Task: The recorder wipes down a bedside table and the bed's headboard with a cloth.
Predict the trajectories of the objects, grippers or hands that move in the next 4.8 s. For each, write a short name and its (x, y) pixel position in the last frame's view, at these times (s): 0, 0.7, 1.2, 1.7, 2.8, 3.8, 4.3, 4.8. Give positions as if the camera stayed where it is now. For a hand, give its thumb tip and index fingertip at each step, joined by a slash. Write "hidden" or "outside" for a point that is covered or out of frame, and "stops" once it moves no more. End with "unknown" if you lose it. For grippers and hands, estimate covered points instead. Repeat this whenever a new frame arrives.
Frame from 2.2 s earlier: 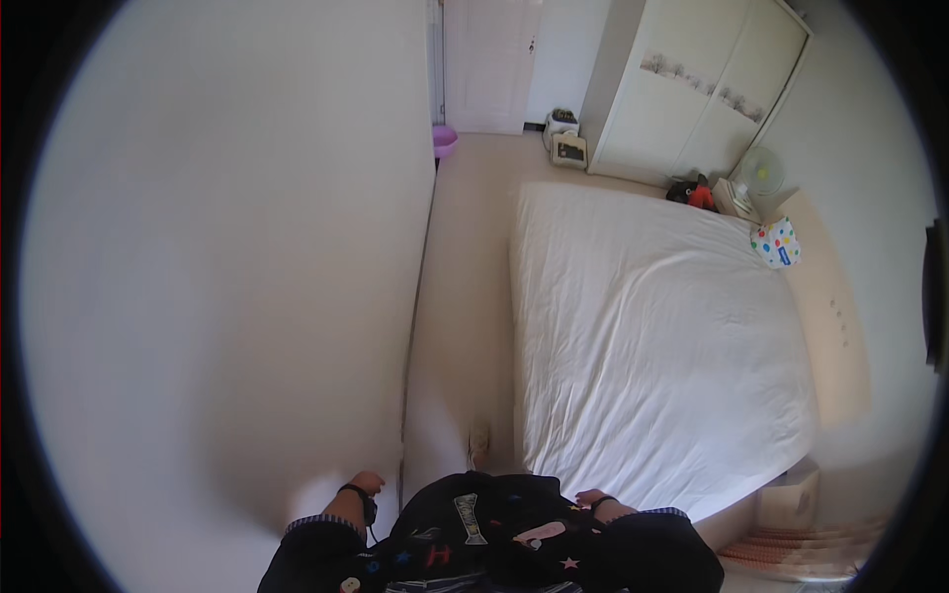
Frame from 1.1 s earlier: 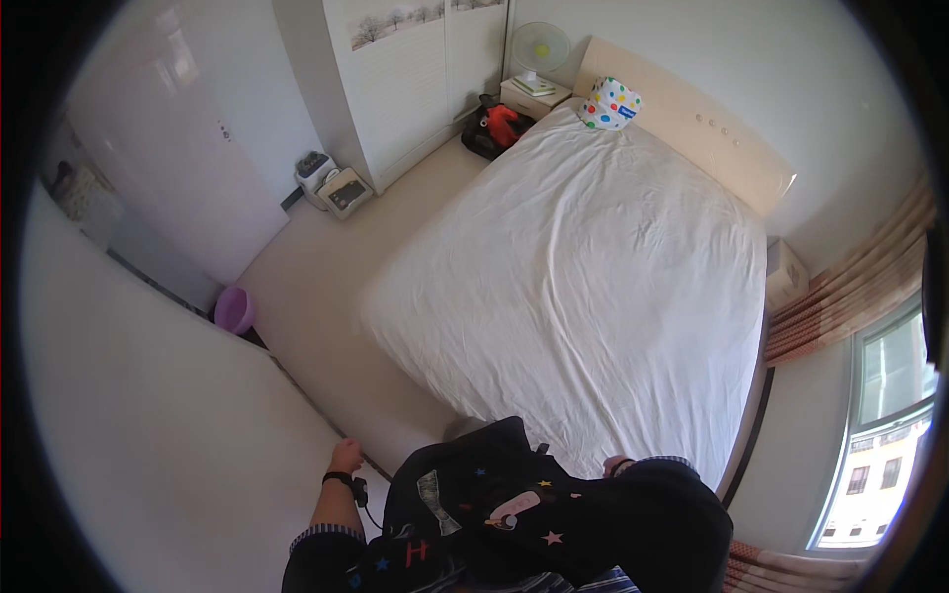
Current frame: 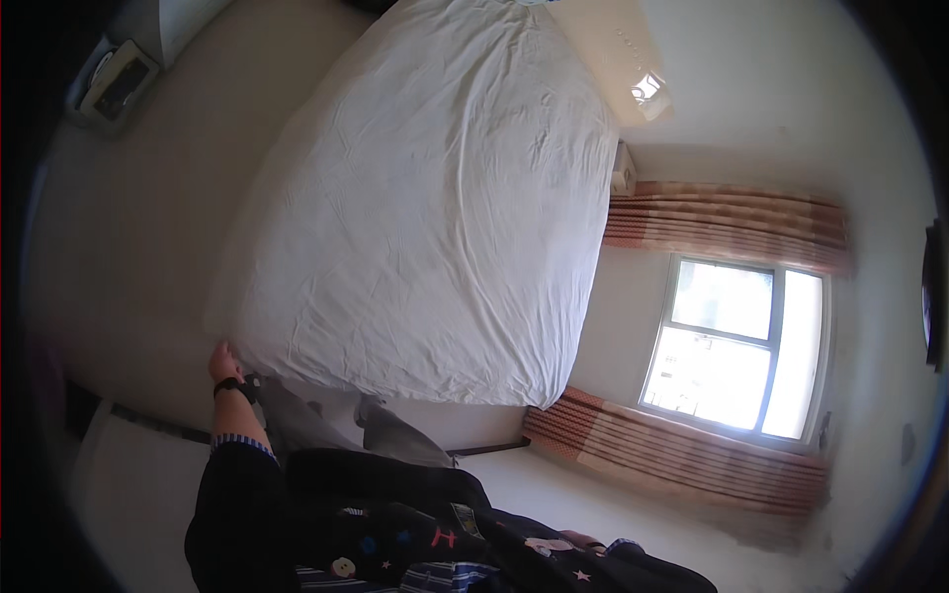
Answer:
white bed sheet: (437, 222) (420, 218) (428, 224) (457, 217) (504, 228) (493, 220) stops
left hand: (219, 330)/(230, 340) (211, 327)/(226, 335) (227, 342)/(237, 352) (246, 355)/(239, 352) (225, 304)/(220, 302) (216, 345)/(210, 337) (220, 362)/(217, 338) (220, 355)/(215, 341)
right hand: (540, 540)/(535, 534) (524, 514)/(517, 519) (504, 498)/(499, 501) (499, 522)/(495, 520) (439, 480)/(434, 479) (439, 510)/(433, 509) stops

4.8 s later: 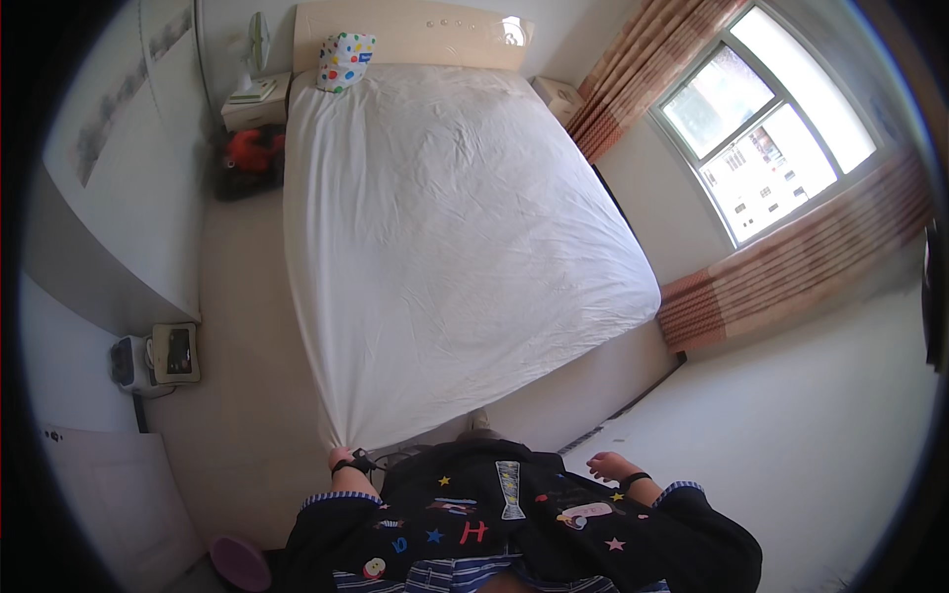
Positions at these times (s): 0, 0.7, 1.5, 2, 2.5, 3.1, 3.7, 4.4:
white bed sheet: (449, 234) (450, 231) (449, 213) stops
left hand: (356, 447)/(350, 443) (352, 448)/(343, 447) (337, 403)/(344, 403) (473, 283)/(466, 297) (558, 256)/(554, 261) (673, 297)/(668, 298) (647, 260)/(640, 263) (657, 217)/(651, 220)
right hand: (588, 459)/(588, 464) (594, 462)/(594, 467) (600, 454)/(597, 459) (626, 432)/(621, 438) (667, 407)/(663, 410) (679, 410)/(675, 414) (712, 343)/(709, 347) (710, 252)/(711, 255)

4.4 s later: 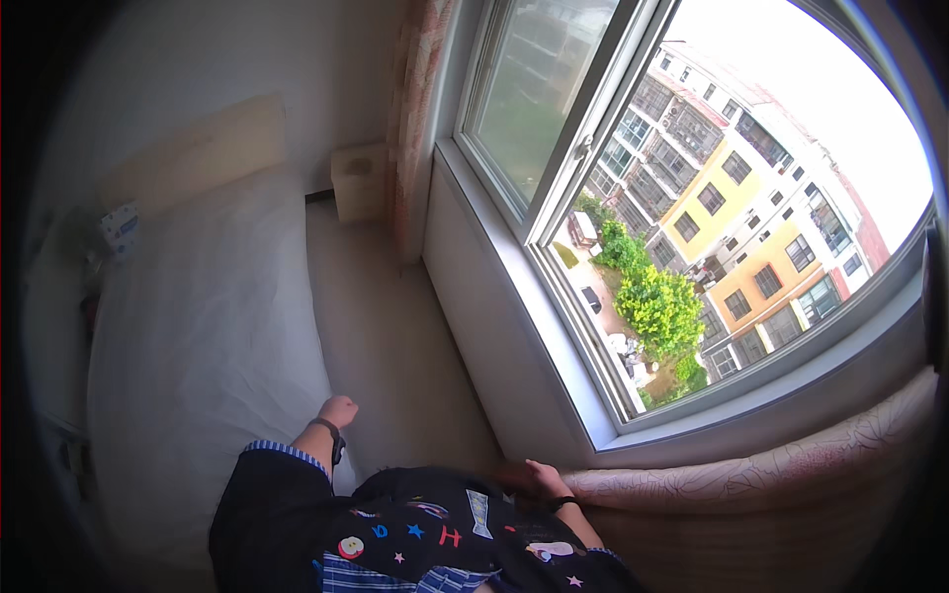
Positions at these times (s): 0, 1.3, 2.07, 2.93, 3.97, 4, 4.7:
gray cleaning cloth: (357, 166) (357, 166) (357, 166) (357, 166) (333, 169) (333, 169) (345, 175)
left hand: (355, 405)/(353, 409) (302, 341)/(307, 347) (280, 235)/(282, 242) (314, 164)/(309, 170) (308, 183)/(316, 169) stops
right hand: (525, 457)/(524, 467) (439, 254)/(443, 256) (395, 202)/(398, 204) (385, 165)/(385, 168) (341, 175)/(341, 174) (342, 174)/(342, 173) (335, 184)/(343, 186)

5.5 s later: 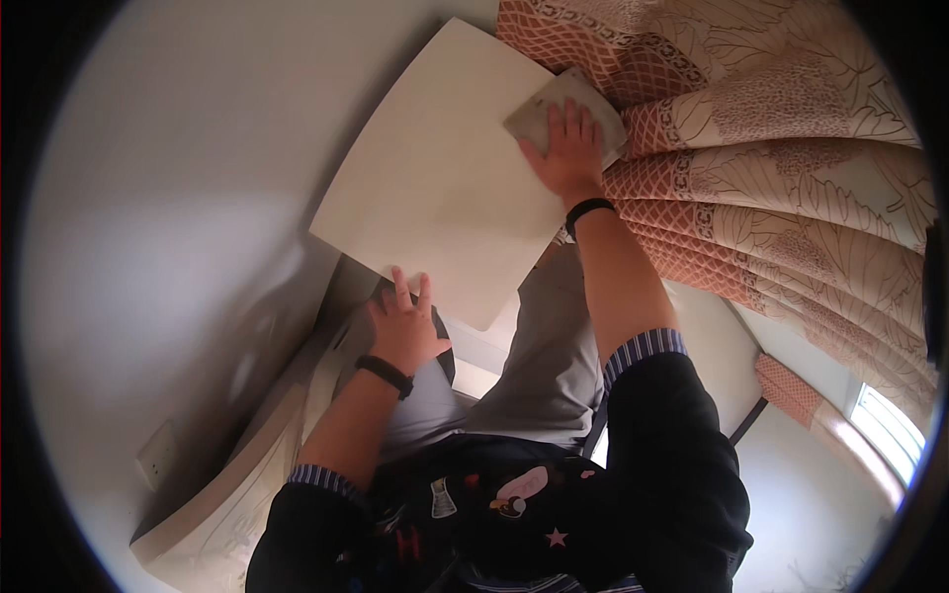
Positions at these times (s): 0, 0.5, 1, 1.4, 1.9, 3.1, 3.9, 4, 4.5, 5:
gray cleaning cloth: (565, 122) (481, 250) (467, 271) (486, 160) (466, 71) (460, 161) (435, 247) (462, 260) (521, 219) (570, 121)
left hand: (444, 342)/(417, 271) (432, 336)/(404, 281) (416, 347)/(397, 314) (401, 330)/(398, 320) (393, 323)/(390, 306) (395, 322)/(387, 294) (380, 322)/(377, 304) (380, 322)/(379, 304) (389, 318)/(387, 302) (389, 316)/(387, 306)
right hand: (522, 139)/(553, 100) (439, 281)/(463, 237) (426, 292)/(459, 244) (434, 176)/(479, 124) (412, 84)/(455, 38) (416, 179)/(447, 125) (406, 282)/(405, 239) (431, 293)/(432, 251) (483, 231)/(513, 193) (535, 100)/(576, 83)

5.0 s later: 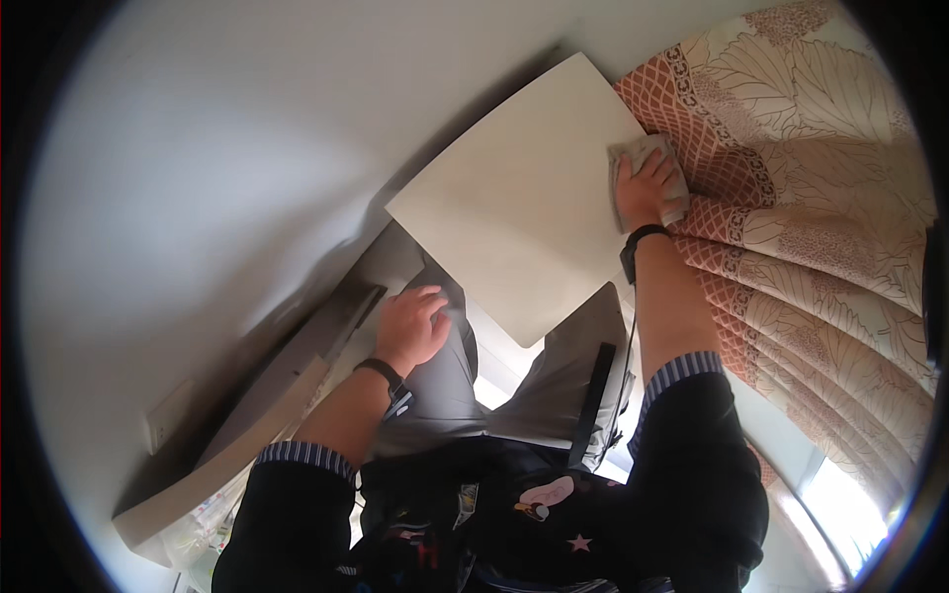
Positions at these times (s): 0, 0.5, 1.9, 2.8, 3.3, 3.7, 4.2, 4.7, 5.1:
gray cleaning cloth: (647, 179) (570, 252) (464, 172) (560, 281) (592, 162) (578, 93) (529, 279) (577, 272) (628, 218)
left hand: (443, 310)/(444, 300) (444, 307)/(445, 290) (438, 310)/(437, 302) (444, 309)/(447, 277) (447, 307)/(450, 273) (436, 307)/(442, 282) (432, 305)/(428, 282) (491, 271)/(476, 271) (441, 251)/(444, 264)
right hand: (627, 152)/(662, 148) (537, 245)/(584, 224) (420, 175)/(457, 138) (523, 286)/(559, 257) (547, 151)/(596, 130) (530, 86)/(572, 64) (485, 292)/(515, 252) (533, 282)/(570, 247) (589, 216)/(634, 192)

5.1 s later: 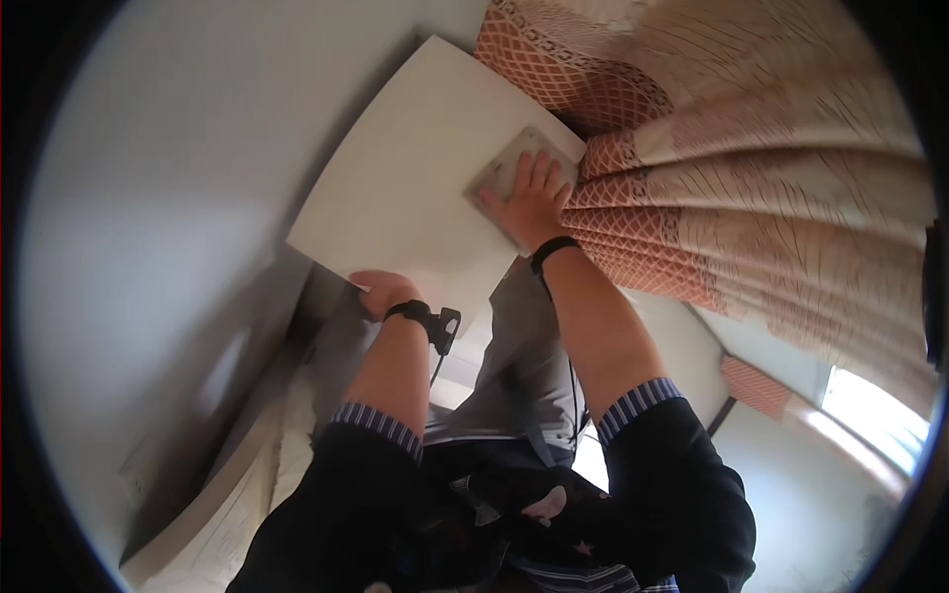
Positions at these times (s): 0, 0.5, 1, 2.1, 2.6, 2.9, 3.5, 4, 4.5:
gray cleaning cloth: (523, 181) (517, 160) (475, 209) (484, 179) (483, 240) (447, 150) (425, 78) (493, 246) (444, 224)
left hand: (349, 274)/(361, 285) (352, 274)/(366, 289) (348, 270)/(368, 280) (352, 272)/(363, 289) (382, 264)/(371, 274) (358, 272)/(374, 283) (357, 281)/(367, 295) (340, 261)/(361, 270) (353, 250)/(349, 264)
right hand: (480, 191)/(524, 152) (479, 169)/(523, 131) (436, 224)/(468, 175) (446, 197)/(471, 149) (440, 266)/(472, 210) (412, 178)/(441, 118) (389, 100)/(421, 50) (434, 257)/(474, 210) (420, 235)/(467, 186)

